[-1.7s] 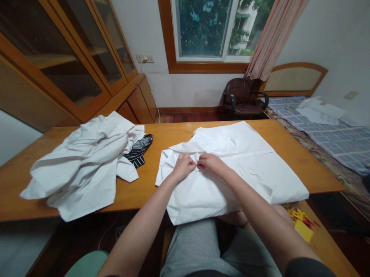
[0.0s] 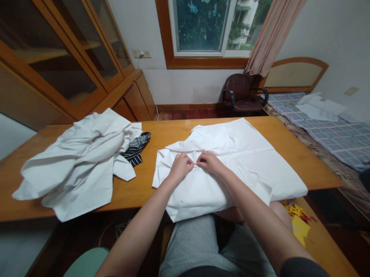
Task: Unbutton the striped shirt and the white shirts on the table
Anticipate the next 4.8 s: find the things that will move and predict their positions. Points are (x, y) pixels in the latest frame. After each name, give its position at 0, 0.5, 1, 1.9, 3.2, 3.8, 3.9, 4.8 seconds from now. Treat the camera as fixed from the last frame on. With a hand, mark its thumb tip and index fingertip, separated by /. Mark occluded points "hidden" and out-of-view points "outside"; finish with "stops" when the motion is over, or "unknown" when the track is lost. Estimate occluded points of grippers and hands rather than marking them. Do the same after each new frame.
white button-up shirt: (225, 165) (226, 165) (226, 165) (226, 166) (221, 166) (215, 164) (215, 165) (218, 166)
left hand: (193, 164)/(193, 165) (193, 165)/(193, 166) (192, 165)/(192, 166) (192, 163)/(192, 164) (175, 158)/(179, 149) (171, 153)/(175, 146) (173, 154)/(178, 147) (195, 173)/(202, 169)
right hand: (197, 164)/(198, 163) (196, 167)/(196, 166) (195, 167)/(196, 166) (197, 167)/(196, 167) (223, 163)/(219, 150) (248, 178)/(250, 177) (249, 180)/(254, 181) (217, 155)/(211, 149)

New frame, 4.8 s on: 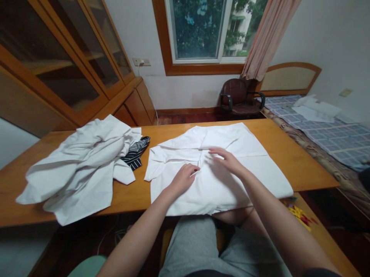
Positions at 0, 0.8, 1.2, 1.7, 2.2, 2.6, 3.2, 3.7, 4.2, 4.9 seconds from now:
left hand: (193, 175)/(200, 171) (186, 164)/(187, 157) (181, 161)/(182, 154) (186, 162)/(188, 160) (199, 158)/(199, 160) (197, 157)/(198, 159) (197, 158)/(198, 159) (195, 161)/(196, 163) (195, 162)/(195, 163) (195, 162)/(193, 163)
right hand: (213, 158)/(208, 152) (236, 162)/(234, 163) (249, 161)/(255, 166) (246, 158)/(247, 151) (204, 166)/(204, 164) (199, 161)/(201, 161) (199, 161)/(199, 162) (199, 163)/(199, 164) stops

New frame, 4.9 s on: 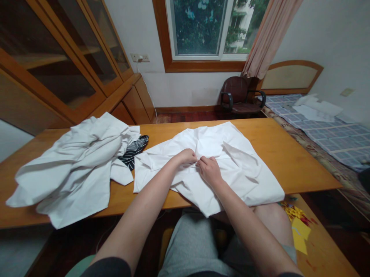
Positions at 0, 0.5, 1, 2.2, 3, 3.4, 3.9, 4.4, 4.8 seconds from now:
left hand: (195, 162)/(193, 164) (196, 157)/(198, 159) (216, 159)/(216, 159) (212, 157)/(215, 157) (212, 152)/(213, 154) (209, 156)/(210, 156) (204, 150)/(203, 153) (222, 151)/(222, 151) (230, 151)/(230, 150)
right hand: (198, 163)/(199, 166) (214, 163)/(212, 163) (219, 161)/(218, 159) (217, 158)/(216, 161) (230, 158)/(228, 157) (255, 158)/(255, 149) (237, 156)/(236, 155) (233, 154)/(230, 147) (235, 154)/(233, 147)

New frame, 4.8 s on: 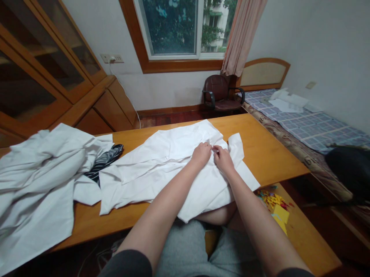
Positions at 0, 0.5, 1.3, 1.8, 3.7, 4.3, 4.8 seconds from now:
white button-up shirt: (186, 166) (187, 166) (188, 167) (188, 169) (154, 154) (122, 170) (42, 161)
left hand: (210, 151)/(211, 150) (209, 151)/(211, 153) (207, 149)/(207, 149) (175, 172)/(177, 166) (97, 146)/(100, 144) (129, 185)/(145, 168) unknown
right hand: (216, 154)/(213, 147) (212, 153)/(212, 154) (217, 151)/(216, 153) (215, 153)/(214, 150) (176, 125)/(175, 124) (96, 157)/(94, 154) (162, 182)/(165, 182)

